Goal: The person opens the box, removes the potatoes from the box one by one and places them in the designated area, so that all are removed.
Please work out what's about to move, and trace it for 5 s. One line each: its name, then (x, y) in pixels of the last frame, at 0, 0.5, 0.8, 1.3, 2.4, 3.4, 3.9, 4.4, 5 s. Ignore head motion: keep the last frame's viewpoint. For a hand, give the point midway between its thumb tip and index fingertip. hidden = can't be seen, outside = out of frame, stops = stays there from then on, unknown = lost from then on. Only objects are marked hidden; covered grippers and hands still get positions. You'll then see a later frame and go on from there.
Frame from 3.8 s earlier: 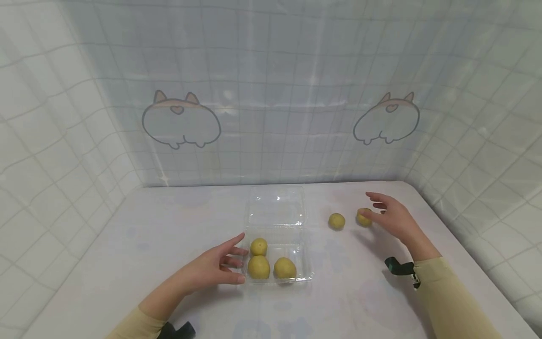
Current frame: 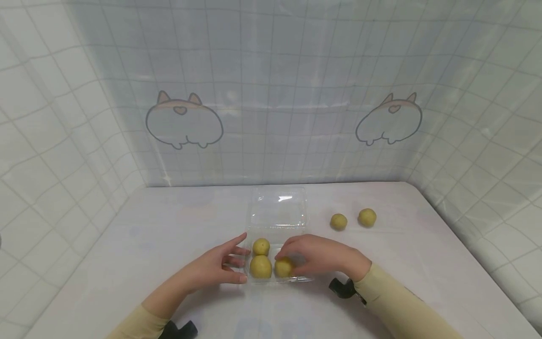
yellow potato: (285, 267) (282, 267) (283, 267) (282, 262) (298, 232) (334, 217) (349, 212) (366, 207) (383, 205)
right hand: (277, 271) (274, 272) (273, 271) (272, 267) (290, 235) (326, 220) (342, 215) (359, 208) (376, 205)

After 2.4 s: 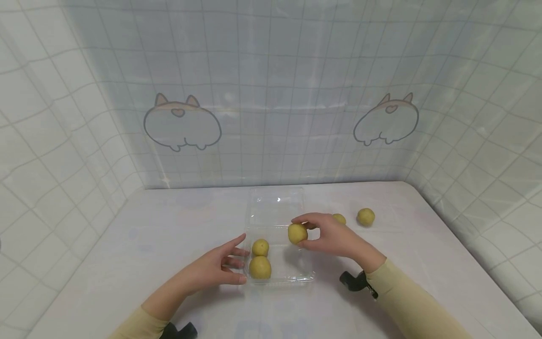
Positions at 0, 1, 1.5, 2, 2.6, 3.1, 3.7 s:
yellow potato: (297, 234) (333, 218) (347, 213) (364, 207) (381, 205) (392, 208) hidden
right hand: (289, 236) (325, 220) (340, 216) (357, 209) (374, 206) (386, 207) unknown

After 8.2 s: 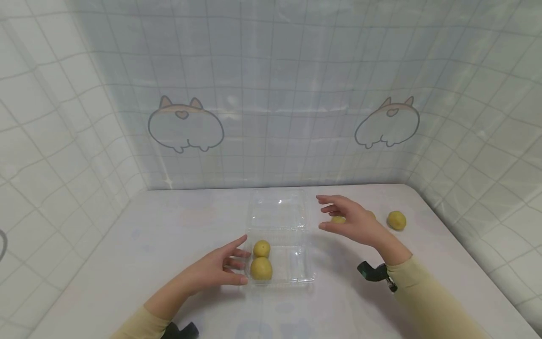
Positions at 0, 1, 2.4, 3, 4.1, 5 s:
large yellow potato: (261, 269) (261, 269) (261, 269) (261, 269) (261, 269) (268, 261)
right hand: (313, 214) (278, 232) (256, 267) (255, 275) (254, 276) (259, 266)

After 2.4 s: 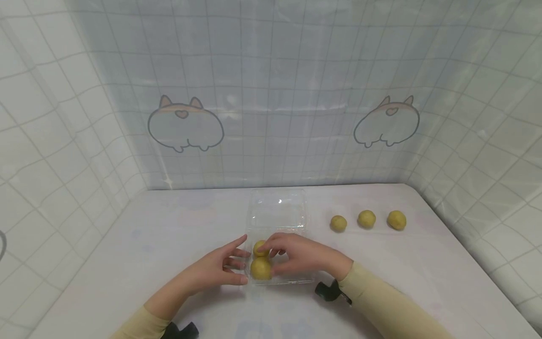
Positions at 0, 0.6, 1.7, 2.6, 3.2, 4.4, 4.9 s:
large yellow potato: (261, 269) (261, 269) (260, 268) (268, 260) (277, 246) (318, 232) (332, 235)
right hand: (256, 266) (255, 274) (253, 275) (259, 264) (269, 252) (309, 237) (324, 241)

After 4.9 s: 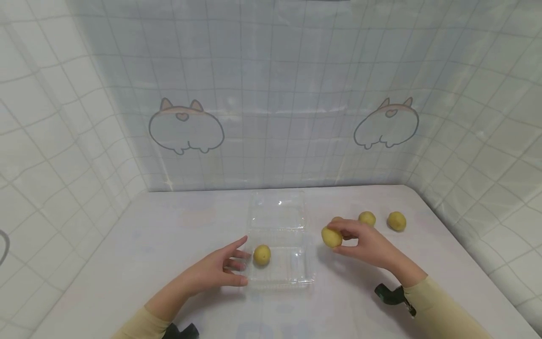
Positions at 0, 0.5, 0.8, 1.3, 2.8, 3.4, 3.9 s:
large yellow potato: (332, 236) (341, 243) (345, 246) (349, 250) (350, 253) stops
right hand: (324, 242) (334, 248) (338, 250) (342, 255) (342, 256) (345, 244) unknown

